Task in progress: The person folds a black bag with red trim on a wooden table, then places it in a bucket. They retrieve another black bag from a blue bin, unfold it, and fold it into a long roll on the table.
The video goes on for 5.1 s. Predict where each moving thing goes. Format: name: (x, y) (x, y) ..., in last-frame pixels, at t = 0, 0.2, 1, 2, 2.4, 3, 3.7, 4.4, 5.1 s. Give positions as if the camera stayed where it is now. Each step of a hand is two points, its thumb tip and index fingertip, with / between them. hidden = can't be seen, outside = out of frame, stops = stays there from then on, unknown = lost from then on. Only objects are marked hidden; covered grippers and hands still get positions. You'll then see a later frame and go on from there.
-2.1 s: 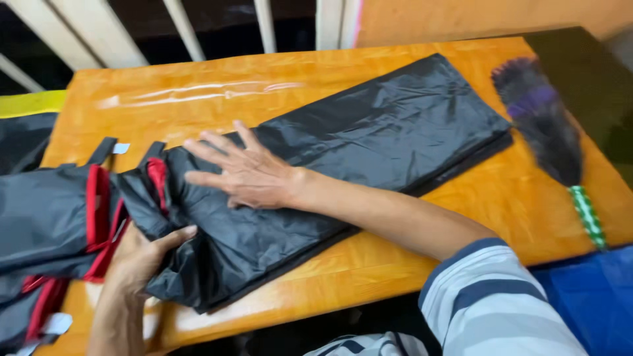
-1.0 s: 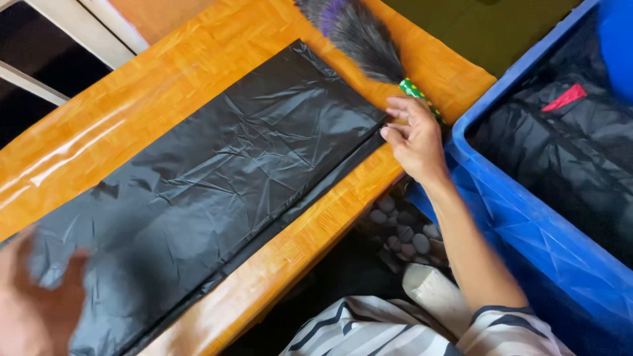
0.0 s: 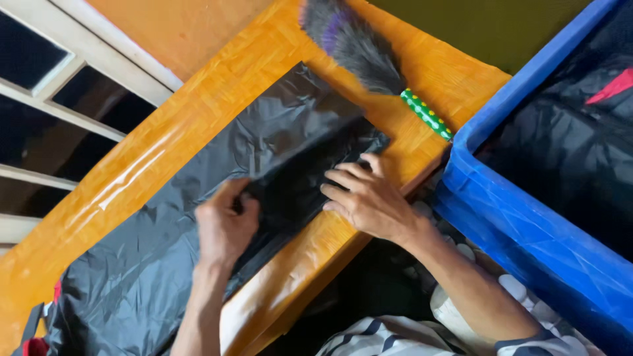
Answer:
long black folded nylon bag with red trim: (203, 222) (209, 226) (201, 219) (225, 186) (238, 186) (228, 191) (233, 190) (228, 186) (216, 181)
left hand: (249, 201)/(251, 181) (195, 181)/(187, 166) (269, 206)/(265, 197) (158, 207)/(155, 215) (179, 213)/(185, 199) (198, 213)/(175, 230) (189, 217)/(172, 235) (186, 218)/(167, 235) (170, 232)/(161, 249)
right hand: (324, 202)/(323, 187) (320, 206)/(322, 189) (326, 212)/(313, 184) (350, 162)/(349, 138) (317, 92)/(320, 89) (253, 78)/(264, 74) (290, 70)/(288, 77) (299, 77)/(284, 80) (279, 90)/(267, 81)

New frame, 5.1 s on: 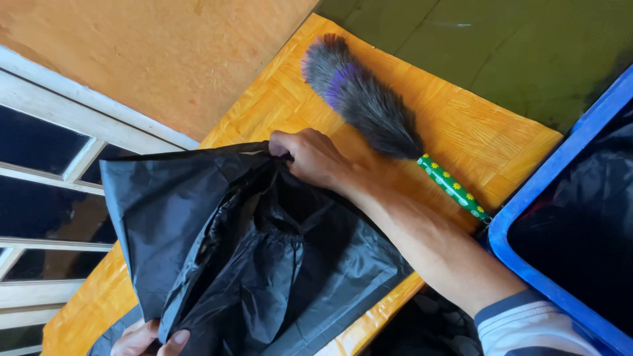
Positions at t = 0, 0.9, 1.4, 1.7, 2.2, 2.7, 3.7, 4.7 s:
long black folded nylon bag with red trim: (228, 272) (225, 273) (237, 277) (240, 277) (241, 274) (245, 275) (235, 316) (234, 306)
left hand: (183, 331)/(175, 350) (179, 334)/(170, 352) (186, 331)/(177, 344) (185, 331)/(178, 345) (189, 330)/(184, 342) (199, 331)/(196, 342) (266, 336)/(265, 341) (281, 354)/(280, 317)
right hand: (291, 161)/(278, 154) (274, 161)/(279, 159) (294, 158)/(287, 144) (313, 160)/(301, 149) (324, 159)/(310, 162) (329, 164)/(328, 164) (353, 193)/(355, 180) (310, 161)/(316, 160)

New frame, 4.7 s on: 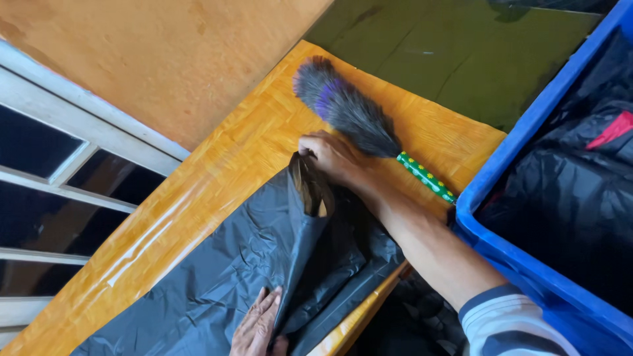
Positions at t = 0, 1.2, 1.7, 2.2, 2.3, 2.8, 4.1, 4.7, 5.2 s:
long black folded nylon bag with red trim: (232, 287) (242, 278) (243, 278) (245, 277) (244, 276) (246, 277) (207, 325) (208, 324) (223, 311)
right hand: (302, 157)/(307, 157) (299, 154)/(299, 154) (302, 163)/(300, 163) (301, 163)/(306, 163) (307, 162)/(309, 163) (307, 156)/(300, 150) (289, 285)/(295, 231) (258, 242)/(275, 199) (265, 240)/(286, 195)

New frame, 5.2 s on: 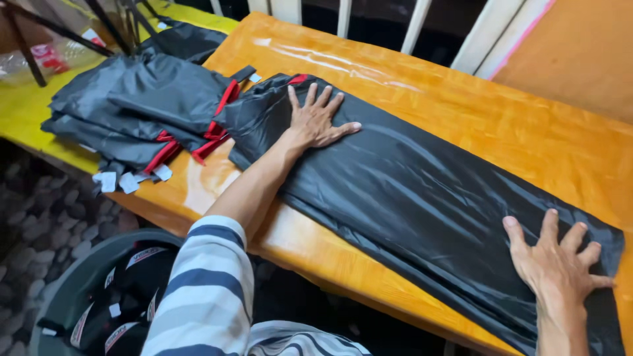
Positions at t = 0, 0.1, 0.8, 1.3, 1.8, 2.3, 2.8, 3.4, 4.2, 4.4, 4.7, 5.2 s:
long black folded nylon bag with red trim: (401, 193) (402, 199) (371, 190) (415, 204) (383, 193) (395, 194) stops
feather duster with green handle: outside outside outside outside outside outside (614, 258) (519, 232) (350, 158) (306, 175) (370, 196) outside
left hand: (360, 126)/(343, 96) (361, 130)/(342, 100) (360, 267)/(392, 213) (383, 270)/(404, 232) (303, 179)/(326, 177) (306, 205)/(332, 192) (337, 241)/(351, 203) (333, 250)/(349, 206) (331, 235)/(337, 210) (328, 236)/(325, 224) (335, 240)/(347, 208) (326, 243)/(342, 206)
right hand: (509, 215)/(554, 216) (512, 217)/(558, 217) (497, 324)/(513, 275) (521, 317)/(538, 274) (469, 230)/(442, 210) outside outside/(628, 279) (526, 355)/(524, 306) (405, 232)/(397, 199) (381, 240)/(368, 209) (432, 291)/(428, 253) outside

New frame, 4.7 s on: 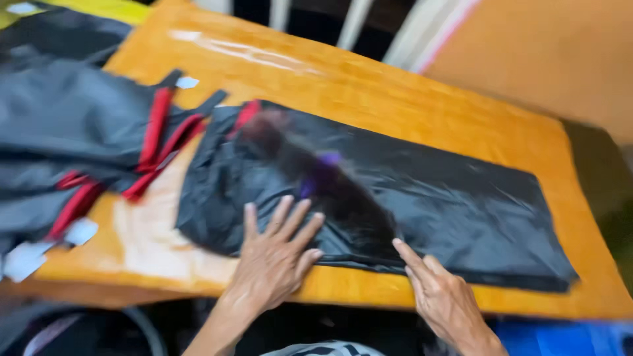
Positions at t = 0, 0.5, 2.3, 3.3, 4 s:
long black folded nylon bag with red trim: (371, 198) (371, 198) (438, 93) (373, 184) (373, 184)
feather duster with green handle: (341, 198) (597, 233) (615, 247) hidden (484, 196)
left hand: (318, 252)/(322, 216) (304, 255)/(312, 214) (177, 97)/(179, 77) (320, 223)/(293, 181) (321, 232)/(279, 180)
right hand: (412, 273)/(402, 240) (571, 288)/(577, 282) (612, 121)/(620, 119) unknown

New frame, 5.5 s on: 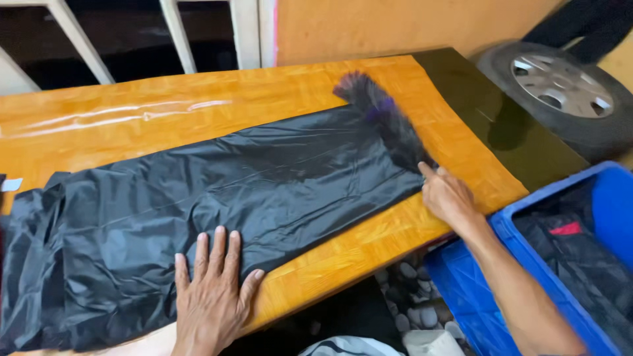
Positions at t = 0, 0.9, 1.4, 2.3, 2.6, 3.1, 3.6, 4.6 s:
long black folded nylon bag with red trim: (213, 213) (244, 193) (212, 203) (224, 199) (212, 216) outside (168, 208) (121, 296)
feather duster with green handle: (398, 133) (424, 119) hidden hidden hidden hidden hidden hidden
left hand: (260, 274)/(235, 233) (254, 272)/(226, 234) (169, 184)/(158, 163) (155, 179)/(156, 167) (150, 181)/(153, 176) (49, 67)/(66, 80) (116, 65)/(137, 65) outside/(39, 353)
right hand: (427, 185)/(422, 165) (273, 150)/(253, 119) (303, 145)/(293, 124) (299, 146)/(289, 138) (304, 148)/(289, 131) unknown

